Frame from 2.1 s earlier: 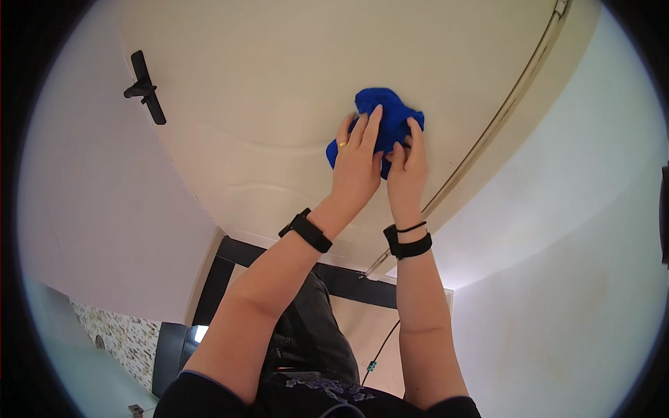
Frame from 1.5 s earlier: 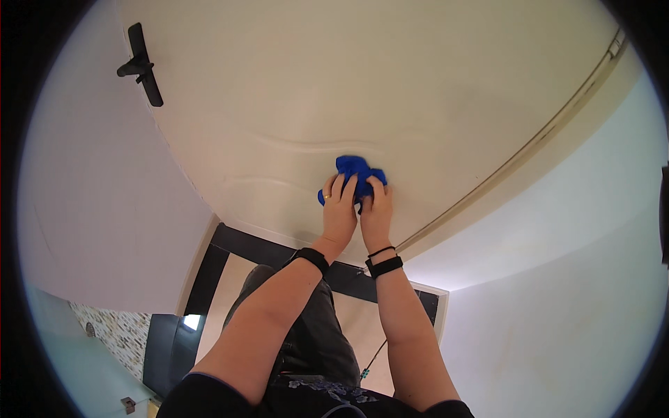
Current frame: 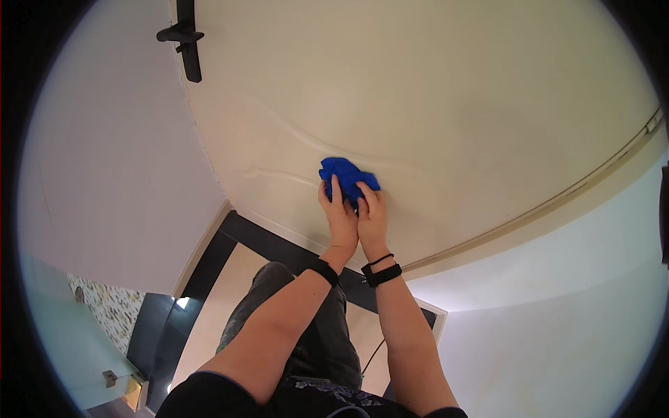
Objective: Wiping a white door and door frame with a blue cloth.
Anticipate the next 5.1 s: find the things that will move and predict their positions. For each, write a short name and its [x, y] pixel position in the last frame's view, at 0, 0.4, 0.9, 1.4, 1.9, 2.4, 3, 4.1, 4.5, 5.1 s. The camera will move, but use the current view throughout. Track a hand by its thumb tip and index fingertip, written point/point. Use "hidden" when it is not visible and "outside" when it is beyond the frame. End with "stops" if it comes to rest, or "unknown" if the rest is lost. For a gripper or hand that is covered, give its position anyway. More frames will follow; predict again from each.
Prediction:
blue cleaning cloth: [346, 178] [383, 105] [325, 156] [326, 138] [316, 107] [290, 157] [289, 84] [265, 82] [255, 143] [237, 77]
left hand: [348, 200]/[336, 173] [408, 139]/[406, 104] [344, 171]/[325, 148] [349, 153]/[326, 131] [341, 125]/[324, 99] [306, 164]/[284, 153] [318, 94]/[293, 71] [301, 87]/[268, 68] [267, 140]/[247, 136] [259, 71]/[231, 60]
right hand: [365, 199]/[362, 183] [410, 147]/[414, 121] [348, 178]/[340, 164] [354, 167]/[348, 150] [345, 145]/[347, 124] [311, 176]/[308, 164] [319, 139]/[325, 117] [290, 137]/[293, 119] [280, 172]/[283, 158] [269, 148]/[272, 128]

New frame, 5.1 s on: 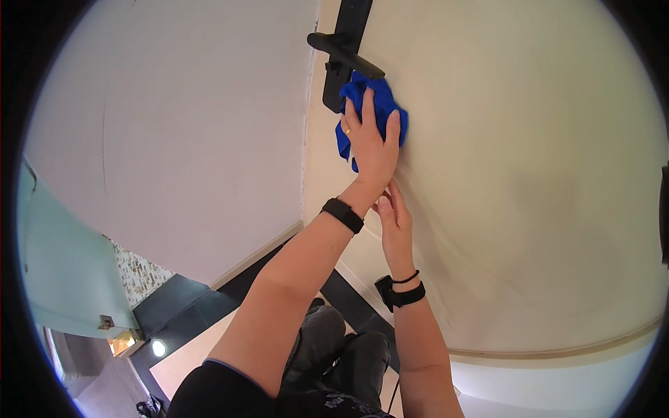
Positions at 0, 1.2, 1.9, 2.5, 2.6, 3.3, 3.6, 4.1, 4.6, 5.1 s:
blue cleaning cloth: [373, 113] [337, 117] [325, 202] [368, 164] [366, 168] [370, 205] [406, 183] [369, 232] [416, 210] [407, 235]
left hand: [398, 116]/[371, 92] [345, 117]/[331, 105] [319, 187]/[313, 189] [380, 169]/[359, 156] [377, 175]/[357, 162] [367, 191]/[352, 192] [421, 191]/[397, 174] [366, 219]/[352, 220] [417, 204]/[394, 201] [413, 240]/[396, 224]
right hand: [386, 196]/[390, 176] [383, 222]/[378, 215] [390, 248]/[385, 245] [365, 277]/[360, 274] [359, 282]/[353, 279] [339, 305]/[337, 305] [342, 308]/[341, 301] [346, 307]/[343, 304] [427, 256]/[431, 240] [416, 265]/[420, 253]

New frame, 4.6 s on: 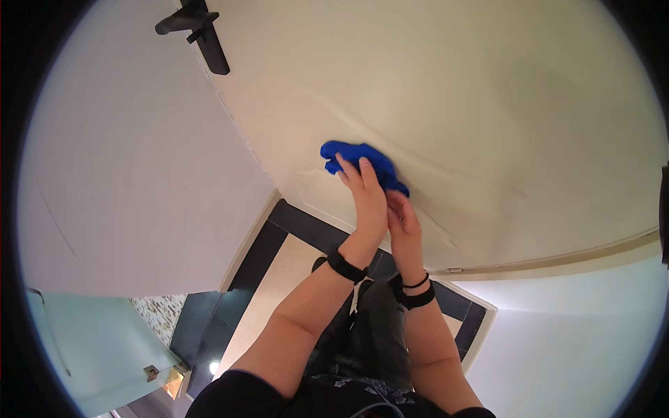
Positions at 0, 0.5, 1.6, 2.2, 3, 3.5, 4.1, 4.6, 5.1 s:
blue cleaning cloth: [364, 164] [368, 187] [417, 202] [413, 219] [433, 231] [447, 235] [520, 233] [466, 247] [517, 245]
left hand: [360, 160]/[339, 159] [375, 193]/[353, 179] [414, 210]/[406, 194] [408, 227]/[398, 211] [430, 231]/[425, 225] [443, 234]/[438, 229] [504, 235]/[505, 219] [464, 253]/[464, 246] [511, 264]/[516, 242]
right hand: [391, 210]/[391, 191] [388, 216]/[389, 201] [431, 222]/[437, 210] [420, 233]/[427, 227] [440, 244]/[448, 239] [454, 248]/[462, 245] [511, 245]/[528, 240] [462, 252]/[466, 251] [505, 250]/[522, 253]

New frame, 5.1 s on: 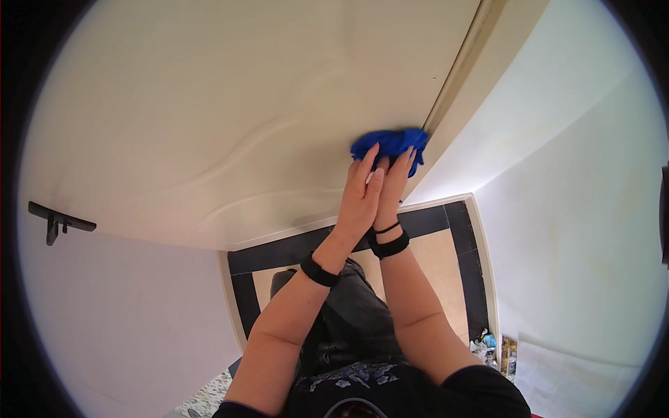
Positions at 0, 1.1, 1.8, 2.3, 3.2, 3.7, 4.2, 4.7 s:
blue cleaning cloth: [390, 145] [426, 150] [418, 201] [387, 194] [392, 200] [364, 188] [353, 213] [344, 203]
left hand: [384, 171]/[377, 145] [362, 252]/[358, 250] [362, 253]/[359, 255] [345, 254]/[343, 257] [352, 257]/[349, 260] [349, 256]/[346, 258] [342, 259]/[340, 264] [339, 256]/[337, 261]
right hand: [388, 157]/[414, 144] [431, 153]/[448, 137] [417, 199]/[421, 191] [400, 185]/[399, 178] [385, 209]/[394, 202] [379, 180]/[373, 174] [350, 217]/[360, 211] [353, 195]/[349, 190]

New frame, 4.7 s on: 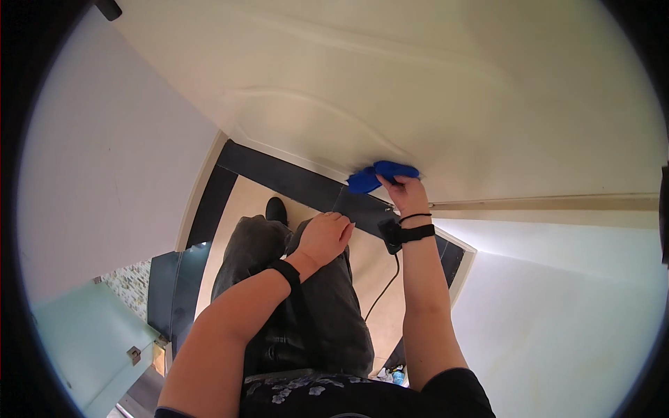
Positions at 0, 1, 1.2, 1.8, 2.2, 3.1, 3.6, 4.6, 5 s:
blue cleaning cloth: [382, 175] [350, 172] [352, 178] [358, 131] [341, 135] [333, 155] [334, 118] [307, 145] [305, 103]
left hand: [354, 226]/[347, 230] [344, 226]/[338, 228] [336, 225]/[331, 227] [349, 222]/[342, 225] [347, 225]/[341, 227] [319, 222]/[317, 223] [307, 212]/[303, 213] [298, 208]/[296, 212] [299, 208]/[297, 212]
right hand: [396, 175]/[394, 167] [350, 173]/[358, 169] [347, 183]/[359, 182] [385, 132]/[384, 114] [364, 136]/[363, 118] [353, 153]/[354, 139] [355, 112]/[352, 100] [324, 142]/[322, 130] [332, 95]/[326, 86]

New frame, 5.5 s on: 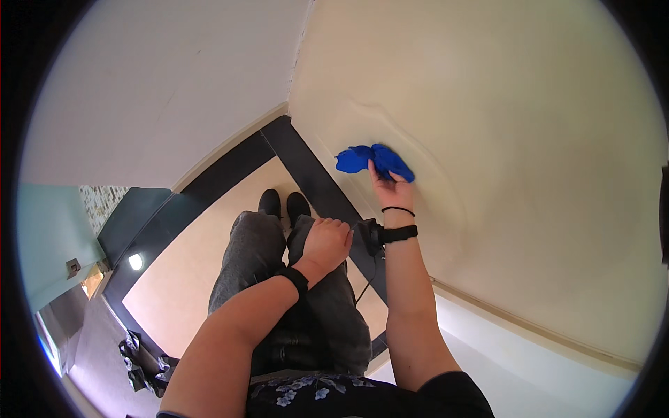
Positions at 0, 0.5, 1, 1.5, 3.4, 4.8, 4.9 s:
blue cleaning cloth: [375, 160] [355, 173] [387, 135] [360, 135] [328, 122] [342, 95] [341, 94]
left hand: [353, 235]/[347, 236] [350, 230]/[344, 233] [351, 232]/[345, 234] [350, 232]/[345, 234] [341, 227]/[340, 227] [325, 82]/[311, 87] [327, 76]/[315, 79]
right hand: [394, 166]/[392, 153] [367, 176]/[368, 166] [411, 144]/[409, 132] [378, 142]/[376, 130] [343, 127]/[341, 119] [362, 101]/[353, 98] [363, 100]/[354, 97]

